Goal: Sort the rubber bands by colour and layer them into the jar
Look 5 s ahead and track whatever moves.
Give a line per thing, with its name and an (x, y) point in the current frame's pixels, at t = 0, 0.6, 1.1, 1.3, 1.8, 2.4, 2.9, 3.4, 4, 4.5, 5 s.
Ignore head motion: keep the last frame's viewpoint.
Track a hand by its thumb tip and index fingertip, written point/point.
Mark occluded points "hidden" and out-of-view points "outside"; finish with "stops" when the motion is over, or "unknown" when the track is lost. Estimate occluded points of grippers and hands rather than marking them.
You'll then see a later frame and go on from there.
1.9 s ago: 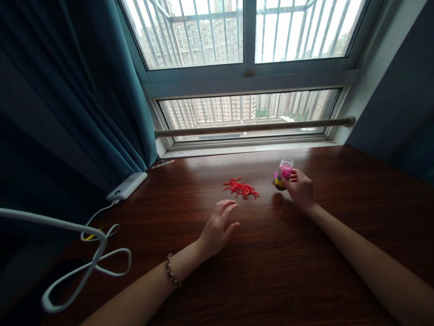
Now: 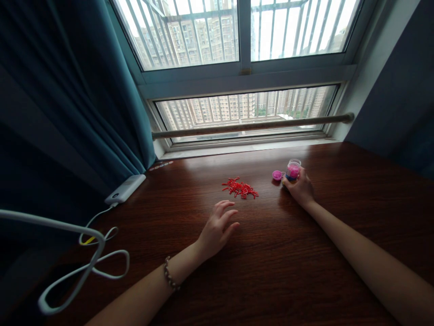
clear jar with coloured rubber band layers: (292, 174) (292, 175) (292, 175) (292, 175) (292, 175) (292, 175) (292, 175) (291, 175) (286, 180) (282, 183) (267, 205)
bunch of red rubber bands: (240, 188) (240, 188) (235, 187) (231, 201) (241, 215) (238, 227) (247, 224) (247, 224) (247, 224) (249, 222) (254, 221)
left hand: (236, 224)/(239, 214) (231, 216)/(234, 208) (234, 179)/(233, 176) (238, 181)/(242, 181) (230, 195)/(237, 195) (231, 206)/(235, 198) (236, 207)/(239, 198) (227, 237)/(237, 217) (238, 230)/(238, 226) (236, 216)/(233, 219) (241, 201)/(238, 202)
right hand: (283, 179)/(295, 170) (266, 196)/(263, 182) (236, 202)/(234, 189) (237, 220)/(231, 211) (242, 193)/(240, 184) (256, 239)/(243, 235) (285, 181)/(308, 167) (283, 185)/(291, 175) (279, 191)/(286, 181) (277, 198)/(279, 184) (274, 216)/(262, 197)

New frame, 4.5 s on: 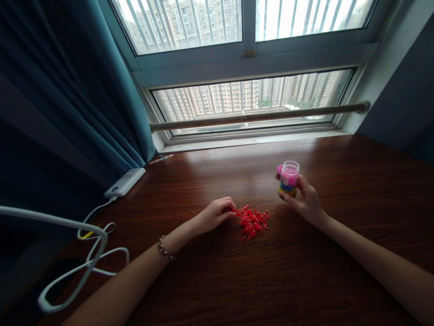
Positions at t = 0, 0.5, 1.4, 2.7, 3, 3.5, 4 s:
clear jar with coloured rubber band layers: (289, 179) (272, 203) (269, 205) (269, 207) (270, 207) (269, 212) (264, 222)
left hand: (237, 214)/(234, 216) (243, 199)/(239, 199) (250, 206)/(252, 198) (252, 204)/(255, 203) (252, 208)/(257, 206) (251, 206)/(246, 193) (260, 219)/(258, 203)
right hand: (282, 195)/(285, 180) (279, 214)/(266, 194) (277, 216)/(264, 197) (275, 218)/(263, 198) (275, 218)/(263, 197) (275, 223)/(261, 202) (270, 232)/(255, 209)

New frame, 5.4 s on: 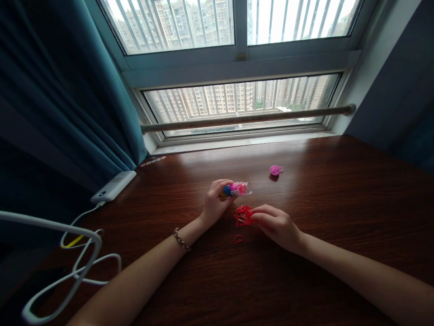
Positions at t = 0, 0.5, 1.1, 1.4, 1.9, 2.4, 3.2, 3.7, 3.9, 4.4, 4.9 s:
clear jar with coloured rubber band layers: (235, 190) (241, 194) (245, 200) (246, 200) (246, 200) (246, 207) (243, 198) (222, 183) (222, 183) (223, 182) (228, 184)
bunch of red rubber bands: (243, 216) (256, 208) (259, 211) (257, 211) (256, 210) (256, 218) (252, 221) (242, 216) (236, 218) (235, 214) (261, 221)
left hand: (236, 196)/(234, 184) (239, 200)/(240, 188) (242, 207)/(245, 194) (242, 208)/(244, 195) (242, 207)/(244, 194) (244, 217)/(249, 203) (244, 208)/(241, 193) (226, 189)/(221, 182) (226, 188)/(220, 181) (228, 190)/(222, 182) (231, 192)/(224, 182)
right hand: (258, 222)/(250, 221) (264, 206)/(263, 203) (265, 204)/(264, 203) (265, 203)/(265, 200) (267, 200)/(267, 199) (260, 207)/(266, 204) (264, 199)/(266, 202) (251, 233)/(245, 210) (242, 257)/(231, 229) (239, 231)/(233, 229) (265, 230)/(258, 220)

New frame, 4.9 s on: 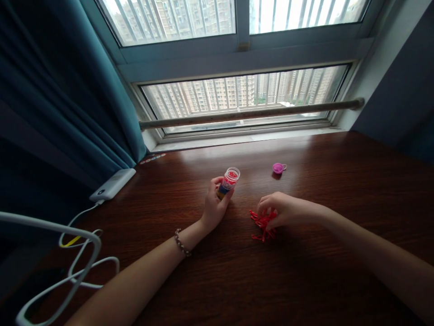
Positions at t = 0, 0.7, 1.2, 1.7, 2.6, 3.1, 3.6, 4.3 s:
clear jar with coloured rubber band layers: (229, 183) (236, 189) (240, 192) (241, 197) (240, 194) (244, 202) (239, 195) (298, 189)
bunch of red rubber bands: (264, 223) (259, 222) (263, 197) (260, 193) (259, 220) stops
left hand: (232, 191)/(225, 181) (238, 197)/(234, 184) (241, 200)/(238, 187) (244, 206)/(241, 192) (242, 203)/(238, 191) (245, 211)/(242, 198) (241, 204)/(236, 190) (260, 238)/(254, 193)
right hand: (267, 231)/(260, 221) (267, 222)/(267, 227) (263, 193)/(260, 192) (261, 190)/(263, 185) (264, 196)/(260, 178) (257, 212)/(248, 182) (260, 198)/(257, 174) (294, 182)/(288, 178)

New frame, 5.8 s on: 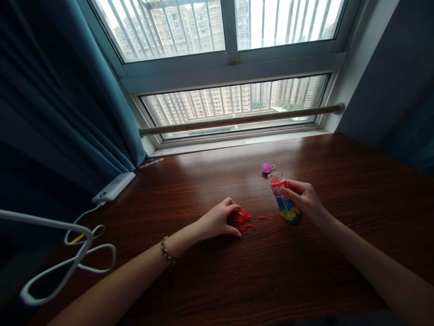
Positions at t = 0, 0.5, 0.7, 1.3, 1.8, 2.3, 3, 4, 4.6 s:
clear jar with coloured rubber band layers: (285, 198) (284, 200) (280, 200) (268, 209) (267, 207) (267, 207) (258, 223) (243, 182) (235, 182)
bunch of red rubber bands: (243, 219) (253, 218) (252, 212) (255, 206) (254, 206) (252, 209) hidden (258, 213) (263, 216)
left hand: (241, 238)/(245, 211) (251, 221)/(251, 222) (248, 214)/(249, 216) (254, 204)/(253, 206) (251, 206)/(256, 207) (250, 202)/(249, 196) (259, 222)/(260, 208) (246, 199)/(241, 184) (239, 192)/(232, 181)
right hand: (280, 190)/(275, 190) (278, 194)/(273, 192) (274, 202)/(269, 190) (264, 219)/(258, 203) (263, 218)/(259, 203) (263, 219)/(259, 203) (258, 234)/(250, 213) (260, 219)/(257, 196) (260, 218)/(259, 220)

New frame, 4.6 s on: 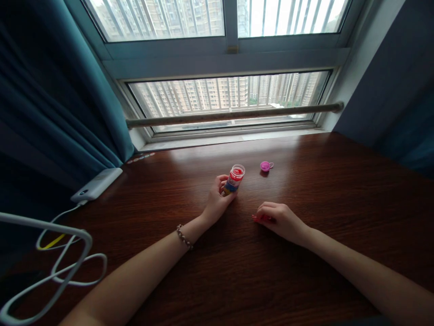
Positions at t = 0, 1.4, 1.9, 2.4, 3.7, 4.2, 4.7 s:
clear jar with coloured rubber band layers: (233, 181) (236, 182) (237, 183) (242, 187) (253, 196) (248, 190) (250, 193)
bunch of red rubber bands: (263, 218) (256, 219) (255, 216) (271, 190) (258, 195) (257, 187) (254, 191)
left hand: (238, 192)/(230, 180) (239, 192)/(233, 180) (239, 192)/(234, 180) (237, 195)/(238, 183) (245, 203)/(249, 191) (245, 199)/(244, 185) (244, 201)/(246, 188)
right hand: (260, 220)/(259, 222) (259, 223)/(258, 219) (261, 216)/(260, 219) (270, 194)/(272, 193) (271, 208)/(264, 182) (278, 199)/(275, 180) (270, 208)/(264, 180)

